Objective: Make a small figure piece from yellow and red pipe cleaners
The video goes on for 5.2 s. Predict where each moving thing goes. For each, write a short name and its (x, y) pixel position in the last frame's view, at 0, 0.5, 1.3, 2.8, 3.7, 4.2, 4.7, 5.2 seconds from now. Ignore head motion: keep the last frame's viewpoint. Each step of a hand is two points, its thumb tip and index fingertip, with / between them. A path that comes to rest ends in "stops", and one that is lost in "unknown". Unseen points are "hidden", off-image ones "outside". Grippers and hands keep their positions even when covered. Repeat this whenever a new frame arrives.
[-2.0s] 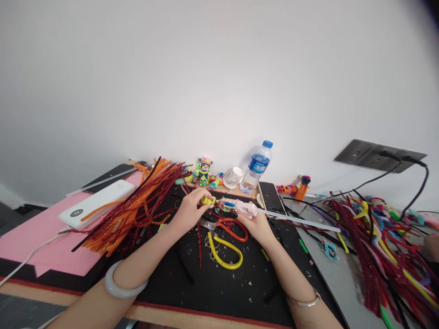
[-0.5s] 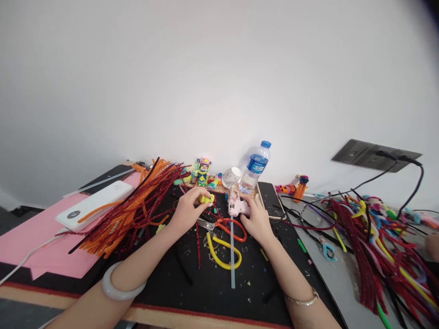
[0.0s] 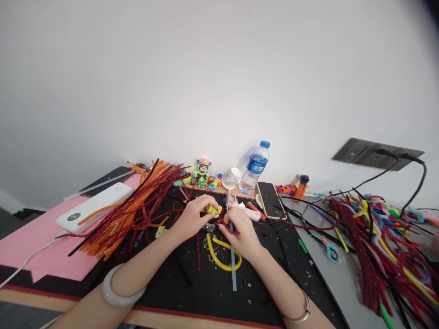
yellow and red pipe cleaner figure piece: (213, 210) (217, 217) (219, 211) (220, 219) (221, 219) (223, 218) (221, 220) (220, 222)
left hand: (216, 213)/(216, 212) (220, 222)/(221, 219) (218, 214)/(222, 212) (221, 222)/(221, 221) (221, 221)/(225, 219) (222, 218)/(228, 216) (225, 221)/(223, 222) (225, 227)/(222, 221)
right hand: (222, 224)/(225, 228) (231, 215)/(235, 227) (234, 212)/(236, 221) (231, 212)/(234, 222) stops

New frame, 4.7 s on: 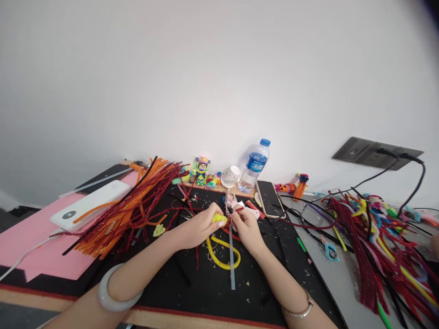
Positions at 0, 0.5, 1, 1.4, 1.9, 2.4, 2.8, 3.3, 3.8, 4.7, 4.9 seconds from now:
yellow and red pipe cleaner figure piece: (219, 218) (219, 220) (216, 213) (209, 201) (207, 199) (206, 199) (206, 198) (208, 200) (209, 202) (212, 208) (213, 210)
pink hot glue gun: (235, 204) (235, 204) (235, 204) (235, 205) (242, 197) (243, 208) (243, 207) (245, 204) (246, 202) (233, 203) (233, 203)
left hand: (224, 220)/(222, 220) (224, 226)/(221, 220) (218, 215)/(216, 213) (210, 204)/(208, 200) (208, 203)/(206, 198) (207, 202)/(205, 197) (207, 202)/(205, 198) (208, 204)/(207, 199) (210, 206)/(209, 201) (214, 211)/(214, 209) (216, 214)/(216, 209)
right hand: (231, 210)/(233, 220) (229, 212)/(231, 222) (225, 225)/(227, 234) (246, 213)/(243, 199) (243, 207)/(244, 194) (236, 212)/(233, 203) (236, 212)/(233, 204) (238, 209)/(235, 206) (240, 207)/(238, 200) (228, 221)/(226, 227) (234, 214)/(234, 221)

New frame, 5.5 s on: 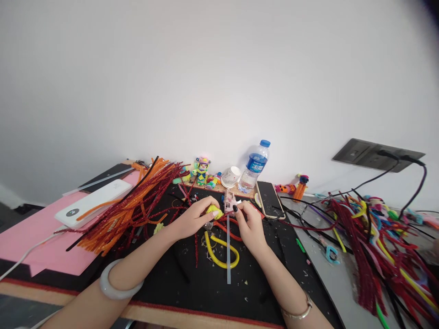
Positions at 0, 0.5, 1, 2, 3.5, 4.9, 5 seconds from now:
left hand: (218, 211)/(220, 213) (218, 221)/(220, 214) (219, 216)/(218, 209) stops

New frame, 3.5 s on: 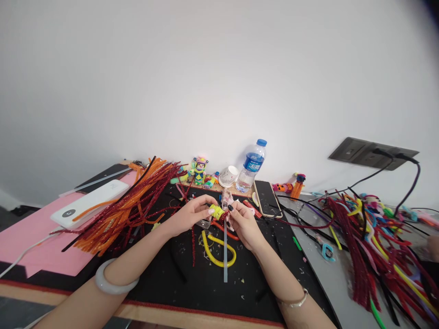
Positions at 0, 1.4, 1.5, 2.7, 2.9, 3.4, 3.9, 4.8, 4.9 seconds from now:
yellow and red pipe cleaner figure piece: (216, 212) (213, 217) (213, 217) (210, 215) (210, 213) (207, 207) (202, 202) stops
pink hot glue gun: (229, 201) (229, 201) (229, 201) (229, 201) (229, 201) (231, 206) (240, 204) (237, 206) (237, 206)
left hand: (215, 210)/(217, 206) (216, 212)/(214, 216) (216, 213)/(215, 215) (212, 222)/(212, 214) (213, 218)/(211, 211) (210, 212)/(207, 205) (206, 206)/(202, 201) stops
right hand: (230, 208)/(233, 214) (226, 210)/(228, 217) (226, 210)/(229, 217) (219, 224)/(222, 232) (222, 222)/(219, 225) (238, 214)/(237, 200) (233, 210)/(233, 202) (231, 213)/(229, 207) (231, 213)/(228, 206)

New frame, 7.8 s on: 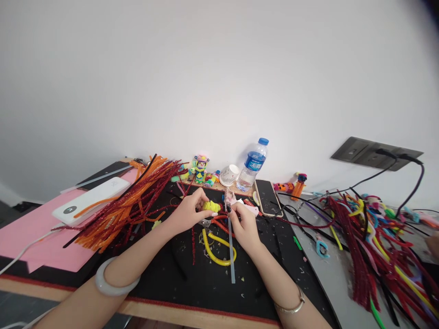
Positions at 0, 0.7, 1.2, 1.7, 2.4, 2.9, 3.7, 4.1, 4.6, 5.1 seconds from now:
yellow and red pipe cleaner figure piece: (212, 207) (214, 216) (215, 218) (215, 216) (215, 216) (212, 215) (209, 210) (207, 206) (203, 199) (202, 197)
left hand: (215, 212)/(207, 204) (217, 220)/(211, 216) (217, 222)/(213, 218) (217, 222)/(219, 209) (215, 221)/(219, 216) (216, 223)/(217, 216) (212, 215)/(214, 211) (212, 210)/(212, 208) (207, 203)/(209, 199) (206, 202)/(207, 197)
right hand: (231, 210)/(231, 218) (229, 210)/(231, 220) (228, 211)/(232, 221) (228, 210)/(234, 220) (227, 211)/(231, 222) (224, 214)/(226, 225) (221, 220)/(220, 228) (245, 211)/(243, 197) (242, 207)/(242, 191) (232, 213)/(232, 210)

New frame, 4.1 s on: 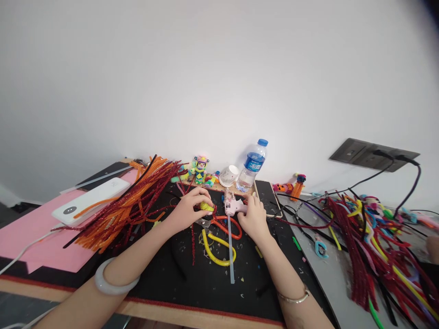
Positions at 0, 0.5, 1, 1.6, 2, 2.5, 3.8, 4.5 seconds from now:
yellow and red pipe cleaner figure piece: (206, 207) (203, 199) (202, 198) (202, 199) (203, 201) (204, 203) (213, 210) (214, 213)
pink hot glue gun: (234, 206) (237, 196) (238, 207) (236, 208) (237, 208) (238, 206) (236, 203) (236, 203)
left hand: (212, 210)/(212, 209) (207, 204)/(209, 200) (205, 202)/(207, 197) (206, 204)/(207, 199) (206, 204)/(208, 200) (208, 205)/(210, 203) (216, 214)/(218, 209) (215, 216)/(218, 207)
right hand: (244, 212)/(243, 198) (242, 207)/(242, 191) (232, 213)/(231, 211) (230, 214)/(228, 208) (232, 213)/(230, 210) (233, 211)/(231, 207) (227, 212)/(225, 219) (226, 212)/(228, 219)

